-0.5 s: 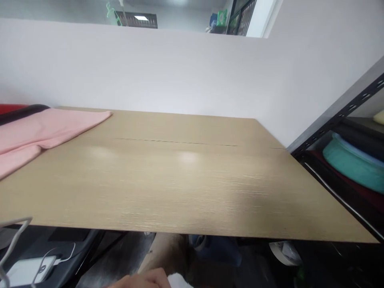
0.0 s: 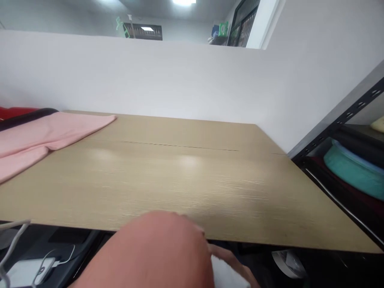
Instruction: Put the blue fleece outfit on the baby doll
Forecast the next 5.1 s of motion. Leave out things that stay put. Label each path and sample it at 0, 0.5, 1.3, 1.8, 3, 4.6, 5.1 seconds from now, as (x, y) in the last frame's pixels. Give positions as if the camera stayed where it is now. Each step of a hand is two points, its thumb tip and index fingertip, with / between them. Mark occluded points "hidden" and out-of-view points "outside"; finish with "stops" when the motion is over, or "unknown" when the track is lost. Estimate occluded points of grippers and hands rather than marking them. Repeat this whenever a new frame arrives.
baby doll in white clothes: hidden (194, 250) (194, 173) (194, 164) (195, 156) (194, 153) (194, 153)
blue fleece overalls: hidden hidden hidden hidden hidden (222, 260) (222, 273)

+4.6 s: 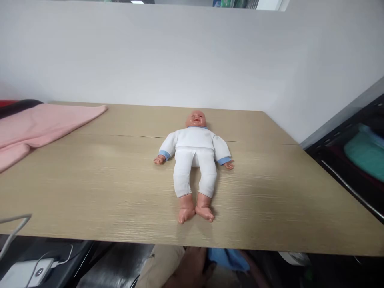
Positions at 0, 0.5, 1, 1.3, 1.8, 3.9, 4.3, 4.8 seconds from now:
blue fleece overalls: (228, 259) (228, 272) (227, 280) outside outside (185, 211) (187, 199) (194, 204)
left hand: (212, 268)/(213, 240) outside/(215, 277) outside/(215, 281) outside (210, 274)/(209, 255) (152, 228)/(176, 233) (175, 192)/(190, 194) (179, 196)/(182, 191)

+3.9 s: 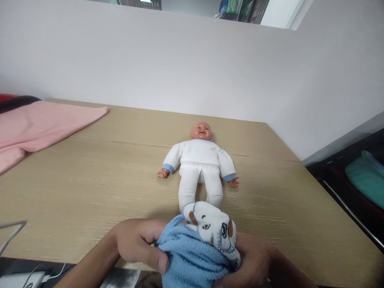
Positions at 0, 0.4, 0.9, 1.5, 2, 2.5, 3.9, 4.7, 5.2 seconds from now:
blue fleece overalls: (197, 252) (197, 233) (201, 232) (201, 241) (199, 244) (201, 233) (202, 213) (217, 219) (220, 216)
left hand: (164, 277)/(188, 280) (184, 225)/(198, 223) (185, 221)/(187, 213) (181, 235)/(182, 220) (183, 245)/(184, 227) (183, 228)/(178, 206) (179, 190)/(180, 188) (223, 200)/(220, 192) (217, 216)/(212, 208)
right hand: outside/(186, 280) outside/(181, 222) (200, 224)/(183, 211) (199, 226)/(197, 222) (206, 243)/(193, 208) (195, 234)/(193, 213) (199, 215)/(192, 190) (234, 198)/(228, 194) (232, 198)/(232, 203)

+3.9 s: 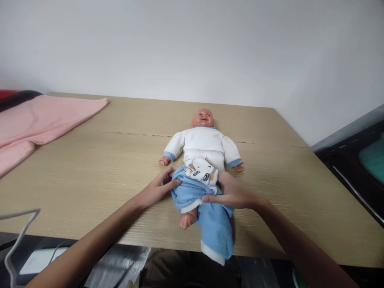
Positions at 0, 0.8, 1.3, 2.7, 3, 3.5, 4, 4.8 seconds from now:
blue fleece overalls: (204, 198) (218, 203) (222, 200) (218, 193) (217, 194) (217, 195) (219, 197) (218, 194)
left hand: (181, 177)/(182, 175) (225, 185)/(222, 178) (219, 200)/(214, 193) (221, 173)/(227, 167) (222, 173)/(223, 173) (217, 188)/(218, 184) (203, 203)/(214, 195) (207, 194)/(204, 189)
right hand: (201, 200)/(195, 177) (236, 183)/(231, 180) (234, 183)/(234, 188) (235, 176)/(222, 157) (233, 202)/(210, 175) (230, 200)/(221, 199) (232, 202)/(220, 198) (244, 200)/(236, 207)

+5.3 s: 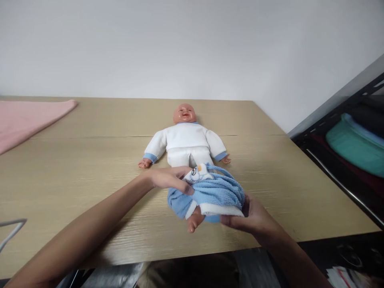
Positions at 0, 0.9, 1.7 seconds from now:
blue fleece overalls: (207, 194) (210, 207) (206, 207)
left hand: (196, 198)/(193, 192) (208, 201)/(207, 194) (204, 203)/(209, 186)
right hand: (222, 219)/(211, 192) (219, 212)/(220, 193) (212, 211)/(220, 198)

